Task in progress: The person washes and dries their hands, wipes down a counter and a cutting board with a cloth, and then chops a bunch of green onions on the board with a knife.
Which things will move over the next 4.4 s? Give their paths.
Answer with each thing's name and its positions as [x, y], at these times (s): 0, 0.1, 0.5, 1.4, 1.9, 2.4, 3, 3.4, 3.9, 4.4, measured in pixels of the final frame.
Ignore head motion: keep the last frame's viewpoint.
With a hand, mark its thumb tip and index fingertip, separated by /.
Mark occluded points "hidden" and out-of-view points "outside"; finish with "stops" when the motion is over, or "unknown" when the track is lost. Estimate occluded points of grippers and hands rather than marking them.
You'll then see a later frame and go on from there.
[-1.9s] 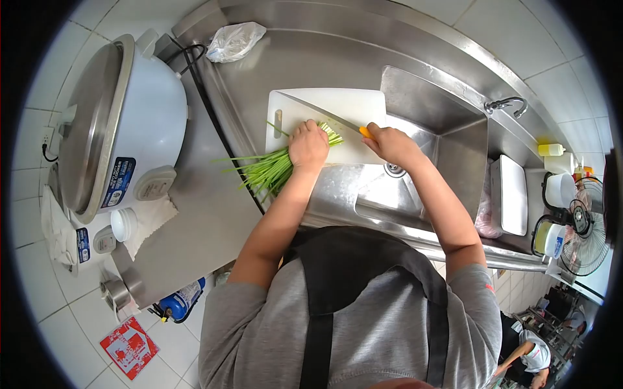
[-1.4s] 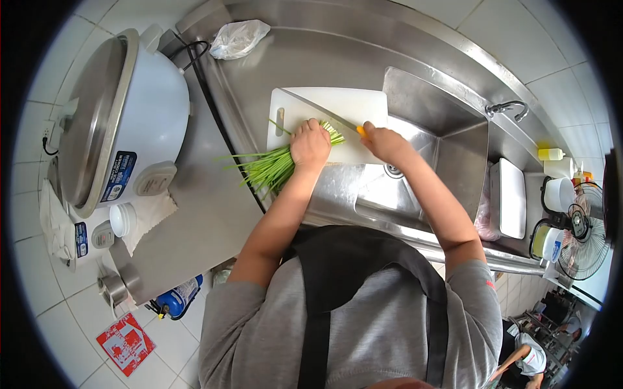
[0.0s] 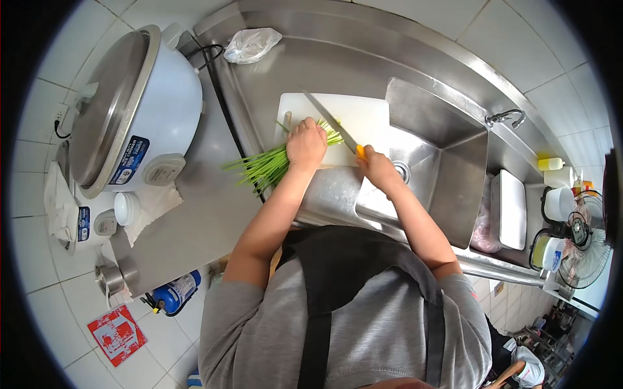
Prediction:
long knife with orange handle: [346, 136] [351, 134] [354, 122] [350, 129] [353, 138] [354, 131] [355, 135] [353, 129] stops
bunch of green onions: [283, 157] [284, 155] [288, 154] [296, 150] stops
left hand: [317, 127]/[311, 129] [318, 126]/[312, 128] [325, 130]/[318, 131] [333, 127]/[328, 127] stops
right hand: [360, 161]/[368, 156] [365, 160]/[374, 157] [363, 149]/[372, 150] [363, 153]/[373, 149] [364, 164]/[374, 161] [363, 154]/[376, 156] [363, 157]/[376, 161] [362, 151]/[373, 153] stops

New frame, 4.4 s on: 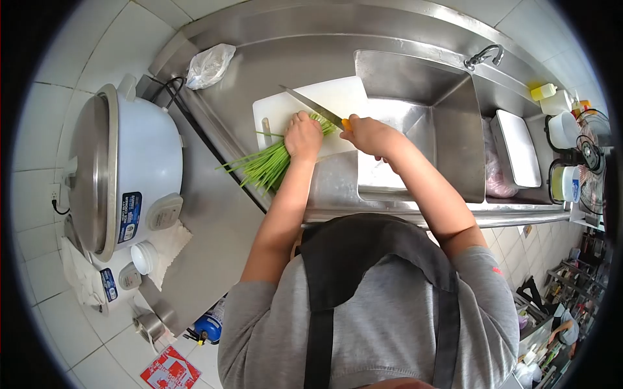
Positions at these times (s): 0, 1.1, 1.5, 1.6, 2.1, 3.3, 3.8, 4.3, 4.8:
right hand: [344, 135]/[357, 133] [342, 144]/[354, 141] [342, 140]/[357, 138] [341, 146]/[352, 141] [338, 140]/[348, 139] [337, 138]/[349, 140] [335, 142]/[345, 141] [335, 138]/[344, 138] [332, 136]/[342, 137]

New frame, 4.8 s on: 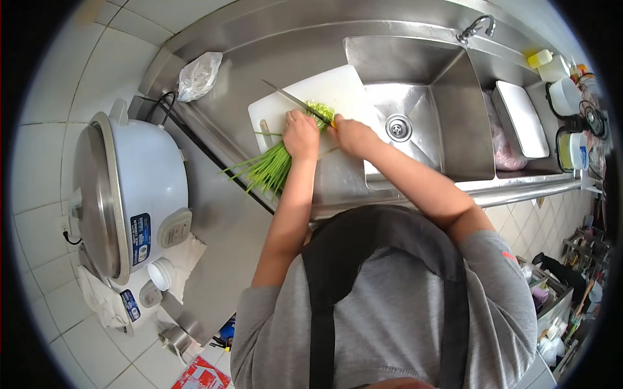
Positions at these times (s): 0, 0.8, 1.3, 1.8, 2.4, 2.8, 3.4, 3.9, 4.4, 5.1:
long knife with orange handle: [320, 116] [320, 119] [329, 115] [331, 110] [332, 104] [329, 100] [330, 112] stops
right hand: [332, 130]/[342, 129] [331, 132]/[342, 133] [341, 129]/[351, 127] [341, 126]/[351, 124] [343, 113]/[355, 115] [350, 109]/[356, 112] [341, 125]/[352, 125] [339, 126]/[350, 125] [337, 125]/[348, 124] [339, 124]/[354, 128]

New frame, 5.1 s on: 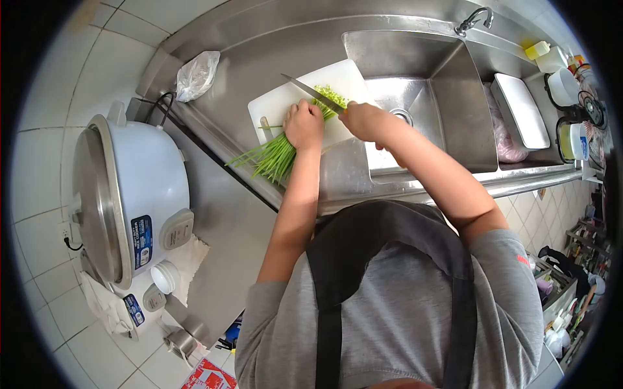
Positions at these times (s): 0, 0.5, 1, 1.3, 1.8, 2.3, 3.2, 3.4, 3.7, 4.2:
right hand: [342, 118]/[357, 122] [345, 118]/[356, 124] [342, 123]/[354, 127] [344, 108]/[351, 110] [351, 113]/[350, 113] [345, 123]/[346, 122] [353, 114]/[351, 118] [351, 115]/[353, 118] [346, 114]/[350, 117] [346, 115]/[345, 117]

